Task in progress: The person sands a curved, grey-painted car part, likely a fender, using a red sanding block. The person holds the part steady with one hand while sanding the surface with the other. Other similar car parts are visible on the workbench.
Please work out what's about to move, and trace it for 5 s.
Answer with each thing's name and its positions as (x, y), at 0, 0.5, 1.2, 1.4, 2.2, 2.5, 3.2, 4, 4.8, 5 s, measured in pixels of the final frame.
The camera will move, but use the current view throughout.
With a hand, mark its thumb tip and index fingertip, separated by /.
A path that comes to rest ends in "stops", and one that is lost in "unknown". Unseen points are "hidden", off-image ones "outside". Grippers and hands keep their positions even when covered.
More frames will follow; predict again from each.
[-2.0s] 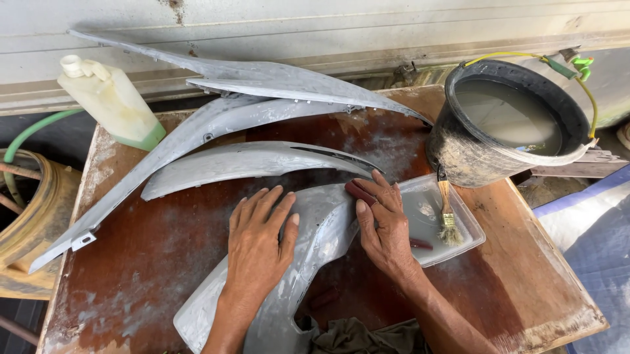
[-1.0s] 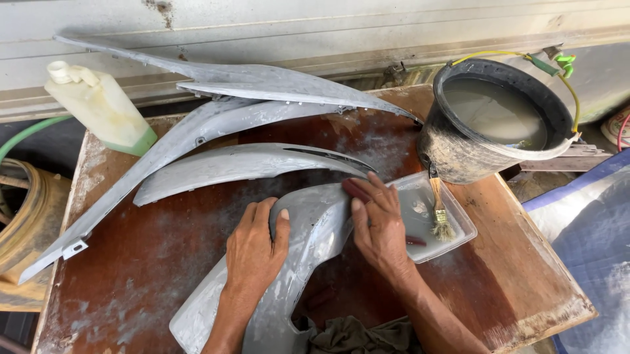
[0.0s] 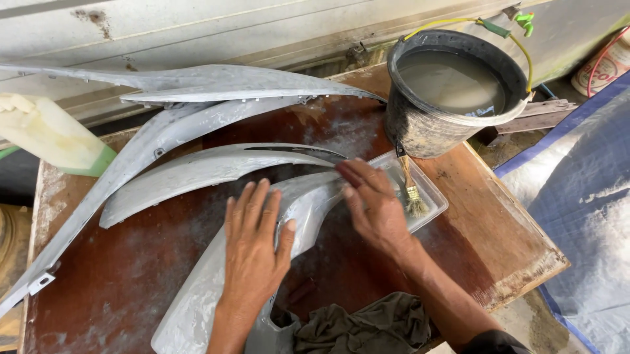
red sanding block: (348, 173) (374, 185) (384, 189) (377, 187) (334, 175) (302, 196) (316, 191) (316, 209) (292, 250) (279, 295)
wide curved grey fender panel: (246, 254) (251, 252) (251, 252) (251, 252) (257, 254) (258, 253) (260, 256) (274, 267) (284, 266) (279, 259)
left hand: (293, 222)/(277, 193) (403, 224)/(387, 200) (392, 213)/(377, 201) (393, 211)/(379, 196) (276, 197)/(267, 180) (270, 202)/(260, 188) (266, 202)/(262, 189) (258, 201)/(264, 194) (245, 209)/(248, 235) (244, 206)/(244, 237)
right hand: (343, 188)/(342, 176) (384, 204)/(370, 183) (389, 205)/(377, 188) (388, 197)/(384, 185) (329, 190)/(337, 194) (304, 214)/(298, 199) (313, 204)/(306, 191) (314, 221)/(305, 207) (288, 259)/(289, 260) (278, 307)/(269, 293)

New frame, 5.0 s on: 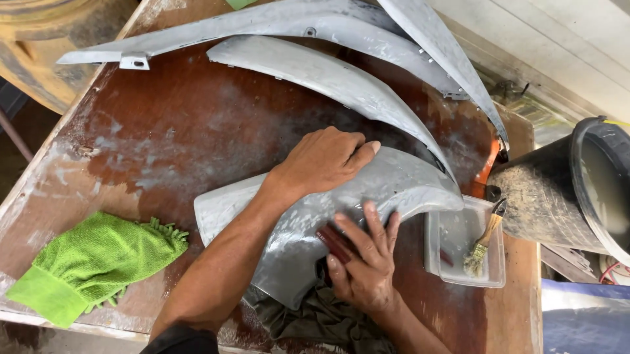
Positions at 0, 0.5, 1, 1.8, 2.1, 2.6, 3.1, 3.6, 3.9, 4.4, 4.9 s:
red sanding block: (336, 244) (338, 242) (342, 240) (332, 253) (328, 257) (327, 257) (333, 252) (341, 242) (330, 260) (327, 269) (353, 239)
right hand: (331, 253)/(326, 235) (335, 247)/(327, 241) (339, 244)/(330, 237) (329, 262)/(323, 244) (324, 263)/(316, 243) (325, 265)/(321, 247) (328, 263)/(317, 239) (339, 252)/(336, 237) (326, 264)/(323, 256) (327, 277)/(319, 263) (349, 244)/(343, 237)

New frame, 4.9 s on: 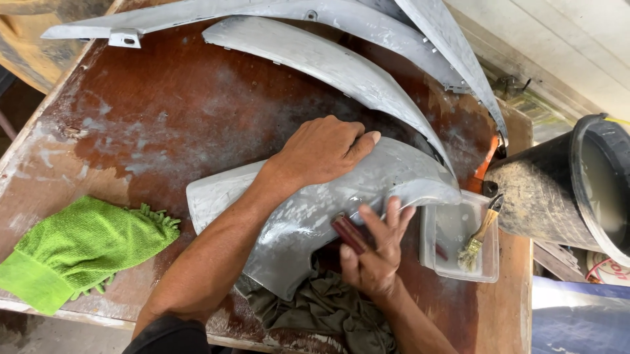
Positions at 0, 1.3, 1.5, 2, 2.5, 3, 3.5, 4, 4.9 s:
red sanding block: (349, 234) (403, 183) (360, 209) (400, 190) (405, 198) (425, 185) (416, 184) (389, 197) (350, 198)
left hand: (373, 135)/(340, 161) (368, 133)/(342, 162) (367, 134)/(336, 162) (369, 132)/(343, 163) (369, 132)/(342, 163) (368, 132)/(341, 161) (368, 130)/(343, 161) (365, 131)/(340, 162) (280, 149)/(269, 179)
right hand: (346, 239)/(339, 232) (400, 189)/(389, 189) (355, 213)/(347, 213) (396, 195)/(386, 184) (396, 203)/(398, 176) (417, 193)/(411, 175) (411, 194)/(401, 180) (381, 202)/(372, 199) (343, 210)/(338, 230)

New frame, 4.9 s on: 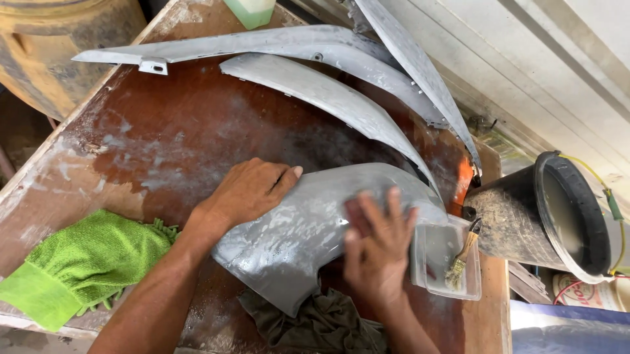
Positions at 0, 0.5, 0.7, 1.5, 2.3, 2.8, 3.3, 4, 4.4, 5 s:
red sanding block: (357, 216) (331, 222) (360, 202) (334, 197) (387, 183) (385, 187) (376, 201) (319, 253) (339, 242) (349, 233)
right hand: (351, 227)/(346, 246) (326, 234)/(321, 225) (355, 211)/(353, 236) (327, 207)/(329, 207) (386, 191)/(380, 211) (380, 199)/(381, 228) (368, 211)/(371, 242) (314, 265)/(312, 260) (334, 245)/(319, 240) (344, 244)/(341, 250)

